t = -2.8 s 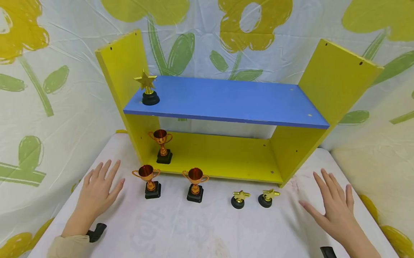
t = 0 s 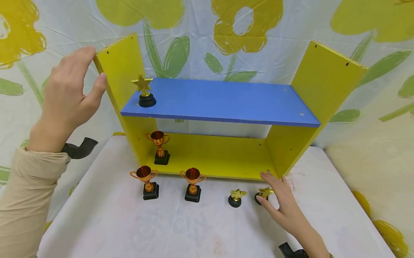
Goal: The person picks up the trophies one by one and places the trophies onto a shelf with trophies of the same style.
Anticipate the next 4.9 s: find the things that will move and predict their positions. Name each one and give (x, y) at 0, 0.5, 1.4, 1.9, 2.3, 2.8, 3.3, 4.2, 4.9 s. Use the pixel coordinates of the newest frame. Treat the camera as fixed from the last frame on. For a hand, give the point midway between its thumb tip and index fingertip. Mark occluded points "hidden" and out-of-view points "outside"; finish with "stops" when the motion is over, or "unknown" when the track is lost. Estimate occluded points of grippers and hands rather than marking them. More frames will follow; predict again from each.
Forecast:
gold star trophy: (236, 199) (236, 199) (236, 199) (236, 200) (236, 199) (238, 199) (239, 198) (239, 194) (243, 189)
left hand: (104, 63) (111, 56) (106, 58) (103, 59) (106, 59) stops
right hand: (267, 187) (257, 191) (246, 193) (244, 194) (245, 193) (246, 192) (248, 190) (248, 185) (253, 180)

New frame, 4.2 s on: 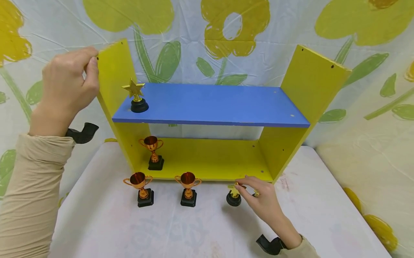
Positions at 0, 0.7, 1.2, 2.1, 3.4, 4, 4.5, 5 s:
gold star trophy: (234, 195) (238, 190) (236, 186) (231, 176) (227, 163) (226, 157) (225, 150) (223, 144)
right hand: (242, 186) (247, 181) (247, 176) (240, 165) (235, 151) (234, 145) (233, 137) (230, 131)

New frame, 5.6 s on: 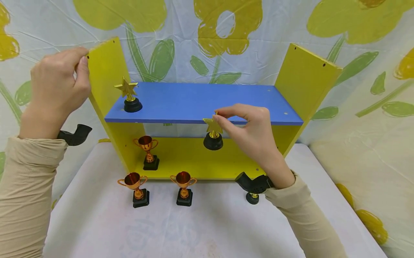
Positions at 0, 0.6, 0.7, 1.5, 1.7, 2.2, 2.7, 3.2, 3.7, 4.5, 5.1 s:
gold star trophy: (213, 133) (211, 119) (211, 116) (208, 98) (210, 96) (207, 98) stops
right hand: (221, 117) (218, 101) (218, 98) (215, 79) (217, 77) (214, 80) (212, 82) (213, 81) (222, 79) (238, 94) (248, 110)

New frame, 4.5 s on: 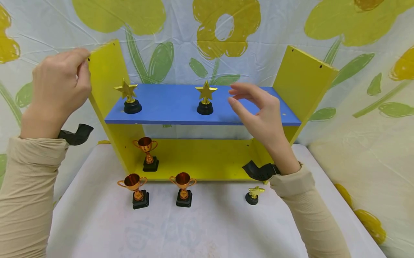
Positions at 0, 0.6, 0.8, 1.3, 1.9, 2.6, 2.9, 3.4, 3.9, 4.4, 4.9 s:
right hand: (237, 95) (247, 111) (251, 117) (261, 135) (271, 153) (272, 171) (268, 177) (265, 188) stops

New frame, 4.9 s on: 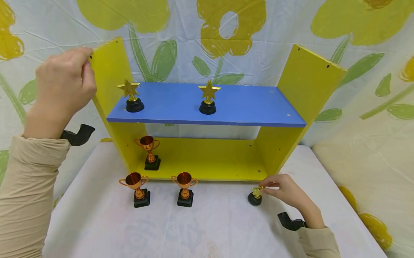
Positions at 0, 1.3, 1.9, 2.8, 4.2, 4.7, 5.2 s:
gold star trophy: (256, 196) (257, 188) (258, 185) (261, 180) (261, 173) (261, 169) (260, 166)
right hand: (267, 189) (270, 182) (271, 179) (273, 175) (274, 165) (274, 160) (274, 155)

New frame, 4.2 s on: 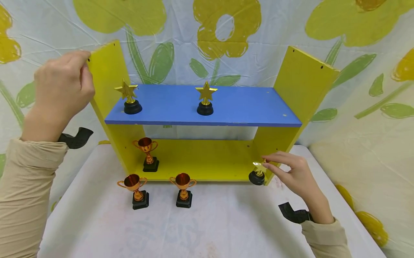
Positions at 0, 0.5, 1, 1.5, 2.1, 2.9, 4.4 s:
gold star trophy: (258, 172) (258, 169) (257, 165) (257, 162) (259, 156) (260, 148) (264, 129)
right hand: (271, 164) (271, 159) (271, 154) (271, 150) (272, 145) (275, 136) (278, 113)

